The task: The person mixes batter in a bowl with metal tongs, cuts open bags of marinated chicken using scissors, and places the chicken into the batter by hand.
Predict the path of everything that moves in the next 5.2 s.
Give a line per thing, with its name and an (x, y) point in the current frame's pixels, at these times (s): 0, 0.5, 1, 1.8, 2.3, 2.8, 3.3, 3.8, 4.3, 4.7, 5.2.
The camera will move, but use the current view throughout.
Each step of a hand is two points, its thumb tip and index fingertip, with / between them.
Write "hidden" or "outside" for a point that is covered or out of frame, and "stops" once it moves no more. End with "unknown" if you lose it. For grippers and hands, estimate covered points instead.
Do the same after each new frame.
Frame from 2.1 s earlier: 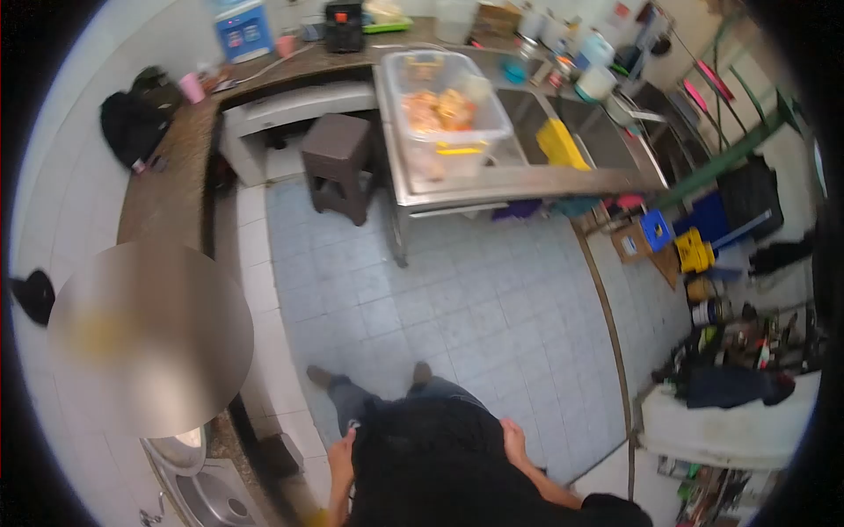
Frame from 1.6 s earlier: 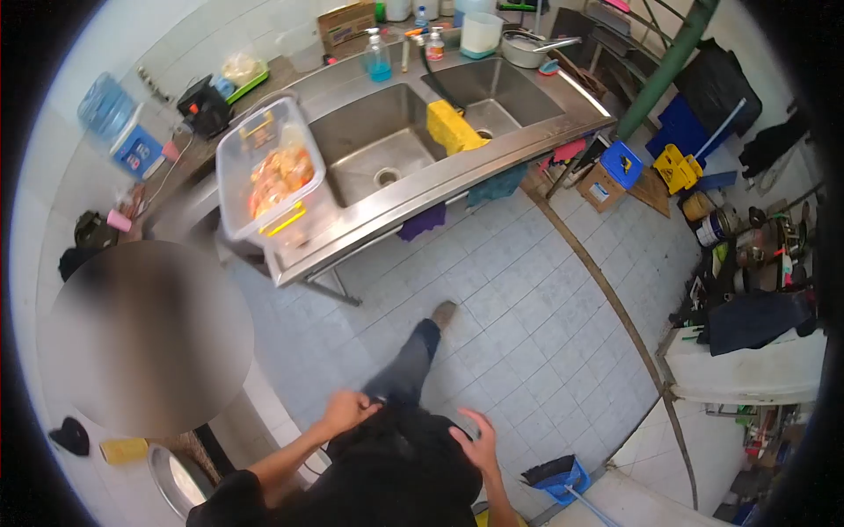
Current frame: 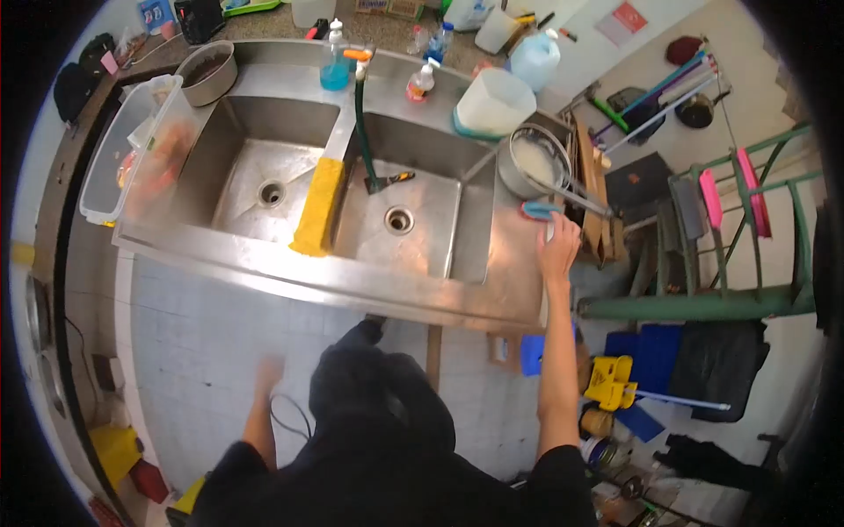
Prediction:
metal tongs: (575, 198) (571, 197) hidden hidden (33, 273) hidden (31, 306) (31, 298) (33, 286) (33, 262) (33, 252)
large steel bowl of batter: (37, 314) (37, 314) (37, 314) (37, 314) (37, 314) (37, 314) (37, 315) (37, 305) (35, 286) (35, 280) (33, 270)
left hand: (286, 361)/(280, 364) (324, 423)/(329, 427) (376, 450)/(381, 453) (224, 432)/(232, 433) (110, 388)/(114, 388) (50, 372)/(52, 371) unknown
right hand: (544, 233)/(558, 216) (579, 202)/(600, 171) (500, 177)/(521, 146) (117, 376)/(124, 365) (38, 289)/(44, 284) unknown

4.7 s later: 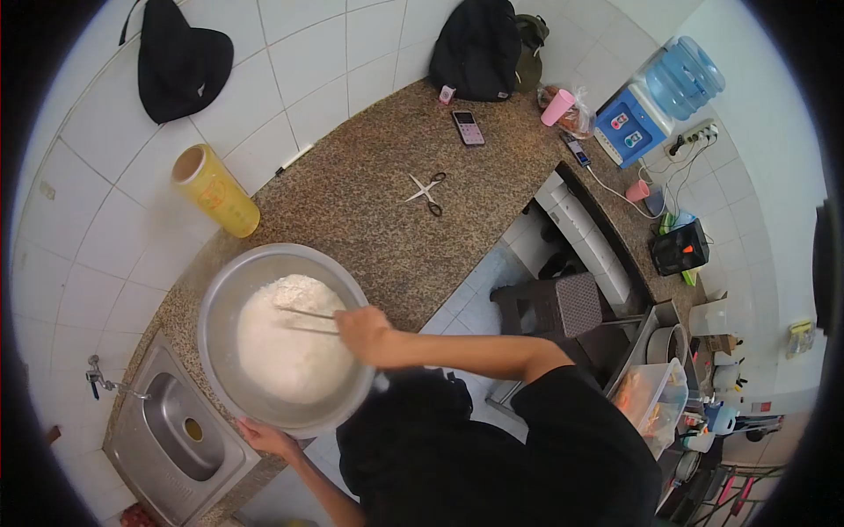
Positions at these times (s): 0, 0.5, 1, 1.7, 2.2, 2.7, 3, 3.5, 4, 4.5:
metal tongs: (316, 323) (354, 328) (350, 308) (369, 260) (388, 208) (395, 228) (386, 203) (381, 274) (375, 212) (372, 264)
large steel bowl of batter: (287, 340) (295, 327) (330, 282) (355, 251) (361, 248) (357, 251) (358, 251) (353, 254) stops
left hand: (244, 420)/(240, 415) (247, 404)/(246, 399) (273, 362)/(267, 359) (314, 351)/(303, 363) (317, 346)/(309, 358) (320, 349)/(310, 363) (323, 350)/(312, 362) (323, 354)/(315, 362) stops
right hand: (357, 340)/(353, 328) (389, 342)/(393, 329) (375, 323)/(381, 302) (414, 275)/(398, 262) (423, 233)/(409, 222) (434, 249)/(417, 239) (425, 228)/(409, 215) (418, 284)/(400, 272) (410, 237)/(399, 227) (409, 277)/(396, 268)

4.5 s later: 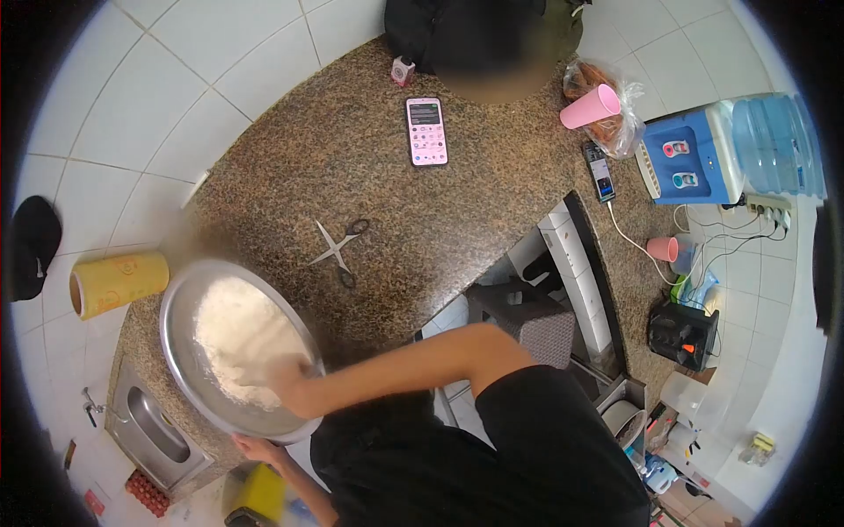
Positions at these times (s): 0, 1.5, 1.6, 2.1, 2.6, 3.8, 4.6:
metal tongs: (257, 372) (275, 310) (258, 331) (288, 369) (251, 305) (225, 364) (219, 365)
large steel bowl of batter: (241, 350) (240, 347) (238, 347) (236, 349) (239, 347) (242, 344) (221, 370)
right hand: (297, 386)/(286, 370) (279, 346)/(274, 333) (268, 361)/(264, 348) (313, 399)/(301, 387) (283, 350)/(269, 334) (259, 375)/(249, 353) (248, 379)/(240, 356)

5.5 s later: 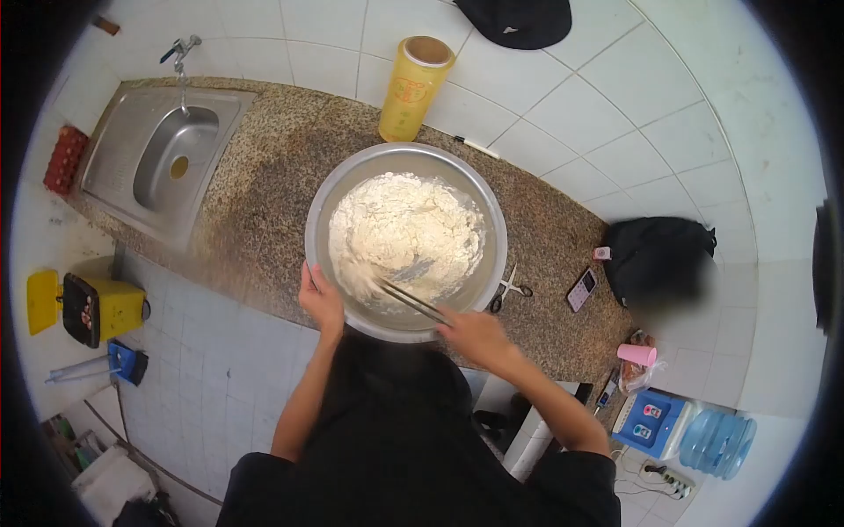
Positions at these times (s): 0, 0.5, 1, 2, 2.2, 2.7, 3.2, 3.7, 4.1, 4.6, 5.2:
metal tongs: (417, 303) (415, 258) (410, 264) (476, 284) (472, 226) (447, 301) (415, 218) (468, 243) (401, 274) (466, 204) (469, 269)
right hand: (442, 326)/(444, 308) (435, 289)/(442, 275) (433, 292)/(442, 285) (501, 297)/(509, 285) (490, 251)/(499, 241) (472, 312)/(475, 298) (431, 245)/(434, 222) (479, 256)/(480, 243) (418, 282)/(428, 280) (471, 212)/(485, 208) (482, 265)/(486, 259)

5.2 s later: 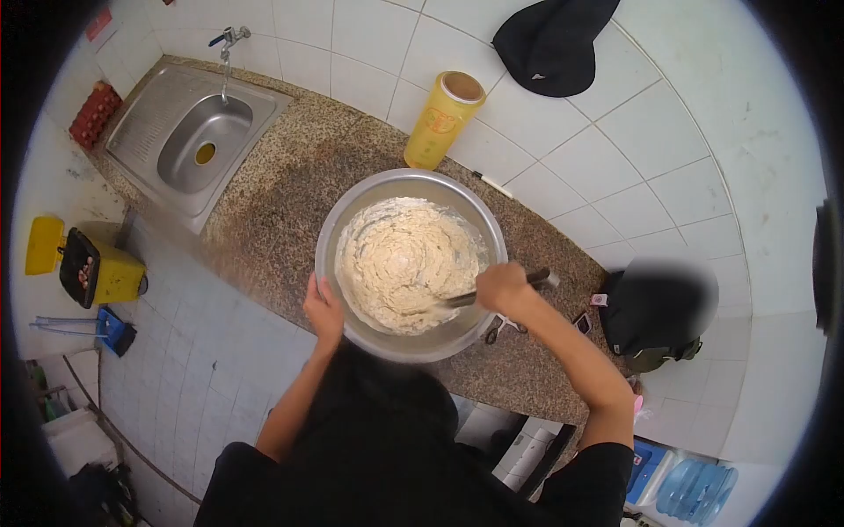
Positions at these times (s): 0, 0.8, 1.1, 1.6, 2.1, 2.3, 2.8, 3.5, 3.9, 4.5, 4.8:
metal tongs: (472, 296) (475, 291) (421, 273) (491, 253) (457, 322) (492, 268) (455, 312) (466, 311) (411, 261) (485, 296) (421, 281)
left hand: (325, 278)/(318, 270) (326, 276)/(316, 270) (327, 274)/(316, 268) (327, 276)/(319, 268) (323, 279)/(314, 272) (324, 280)/(315, 272) (321, 279)/(312, 273) (321, 243)/(315, 236) (322, 246)/(319, 238) (321, 266)/(321, 257) (326, 266)/(325, 259)
right hand: (485, 294)/(490, 289) (481, 298)/(491, 292) (428, 292)/(439, 292) (490, 266)/(503, 263) (466, 327)/(478, 320) (495, 280)/(510, 278) (464, 318)/(474, 315) (473, 317)/(481, 313) (417, 275)/(430, 276) (490, 301)/(505, 295) (433, 297)/(443, 297)

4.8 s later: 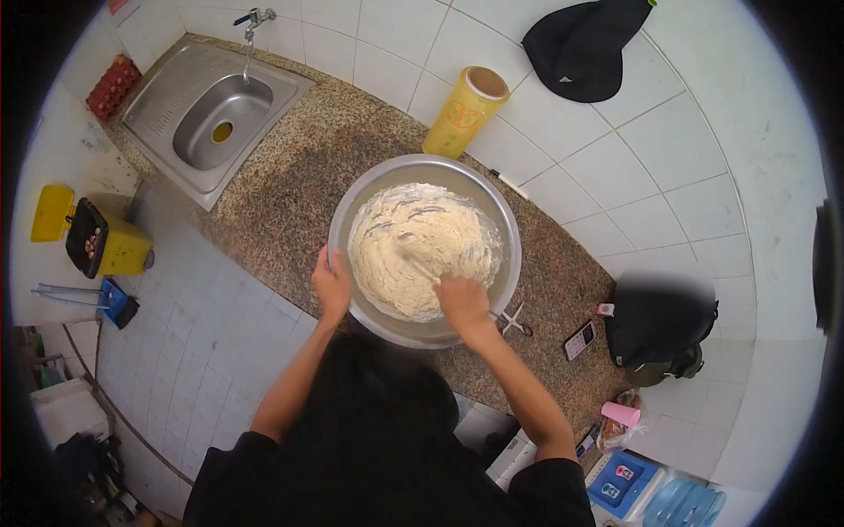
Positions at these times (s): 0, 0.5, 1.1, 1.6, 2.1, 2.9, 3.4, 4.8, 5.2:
metal tongs: (431, 274) (450, 265) (482, 271) (472, 316) (417, 293) (519, 278) (511, 303) (464, 321) (440, 274)
left hand: (337, 251)/(336, 244) (337, 260)/(332, 251) (345, 267)/(332, 253) (343, 262)/(332, 248) (343, 254)/(331, 241) (348, 257)/(335, 242) (340, 264)/(329, 250) stops
right hand: (442, 291)/(452, 292) (459, 289)/(470, 288) (485, 282)/(497, 282) (478, 324)/(489, 318) (429, 307)/(440, 308) (529, 297)/(535, 298) (513, 313)/(524, 311) (470, 331)/(481, 327) (443, 295)/(456, 295)

